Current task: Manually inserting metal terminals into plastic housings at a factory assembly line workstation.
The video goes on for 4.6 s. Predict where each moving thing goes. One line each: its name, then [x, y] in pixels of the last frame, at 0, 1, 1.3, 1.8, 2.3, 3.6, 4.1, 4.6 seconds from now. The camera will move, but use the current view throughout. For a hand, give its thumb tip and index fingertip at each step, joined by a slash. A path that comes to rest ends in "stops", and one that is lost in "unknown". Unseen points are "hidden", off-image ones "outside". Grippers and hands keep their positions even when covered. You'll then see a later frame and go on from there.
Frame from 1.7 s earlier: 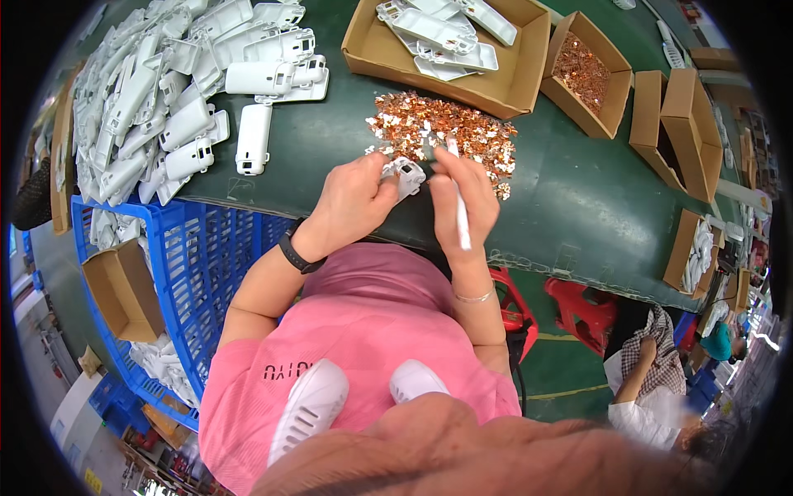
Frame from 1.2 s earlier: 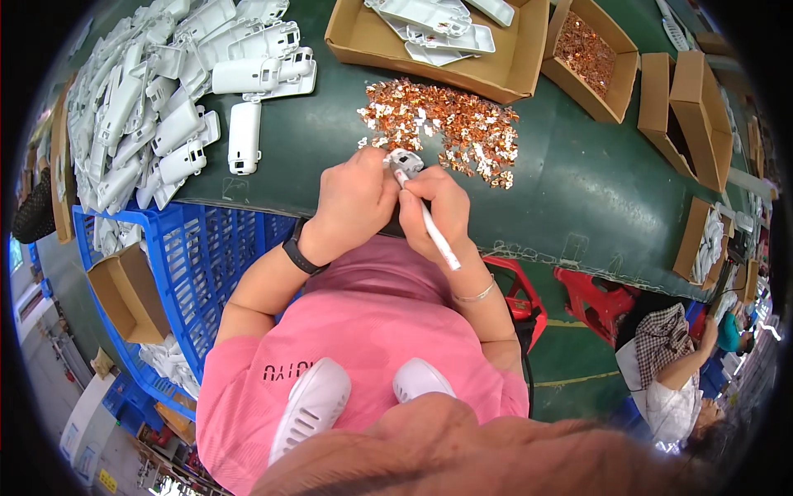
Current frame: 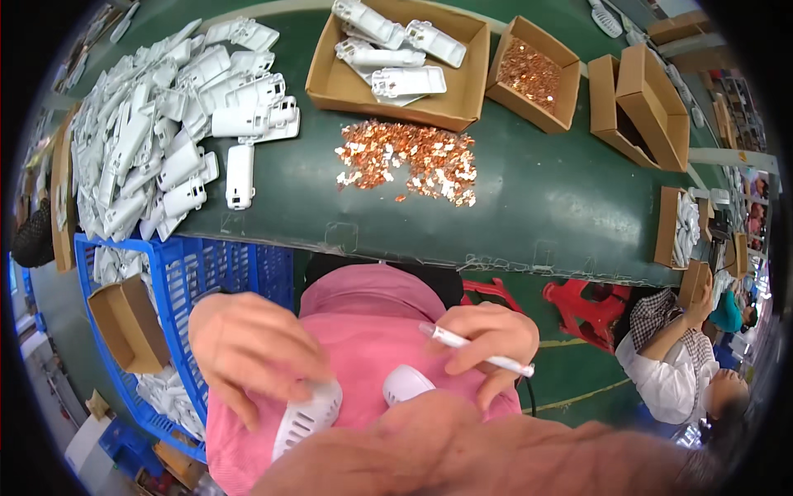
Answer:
white pen-shaped insertion tool: [477, 350] hidden hidden hidden hidden [456, 367] [430, 366] hidden
left hand: [260, 427]/[306, 394] [358, 463]/[396, 454] [253, 440]/[290, 444] [235, 439]/[278, 454] [245, 417]/[285, 432] [239, 407]/[266, 425] [292, 421]/[317, 438] [300, 472]/outside
right hand: [483, 409]/[448, 365] [461, 397]/[433, 391] [477, 417]/[459, 418] [508, 437]/[501, 451] [485, 425]/[455, 402] [455, 416]/[436, 390] [460, 431]/[414, 405] [508, 414]/[491, 405]

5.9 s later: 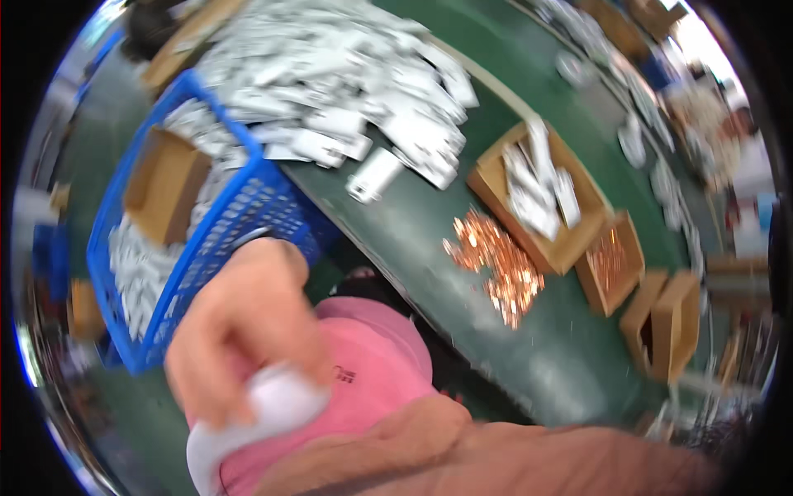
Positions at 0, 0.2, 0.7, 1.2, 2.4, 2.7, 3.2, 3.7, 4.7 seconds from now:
left hand: [255, 394]/[223, 413] [269, 409]/[255, 437] [303, 399]/[309, 435] [316, 387]/[332, 422] [341, 376]/[405, 368] [328, 413]/[421, 424] [318, 404]/[418, 422] [322, 402]/[402, 420] [283, 360]/[294, 379]
right hand: [507, 473]/[495, 478] outside outside outside [495, 459]/[502, 453] outside [468, 492]/[467, 488] outside/[446, 484] [420, 460]/[412, 431]

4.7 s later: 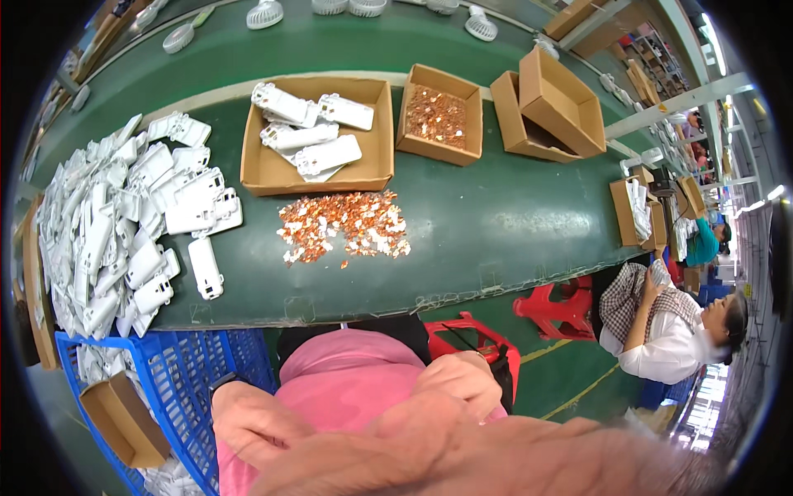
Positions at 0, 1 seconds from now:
left hand: [284, 454]/[298, 462] [301, 470]/[345, 455]
right hand: [439, 433]/[405, 420] [468, 433]/[443, 431]

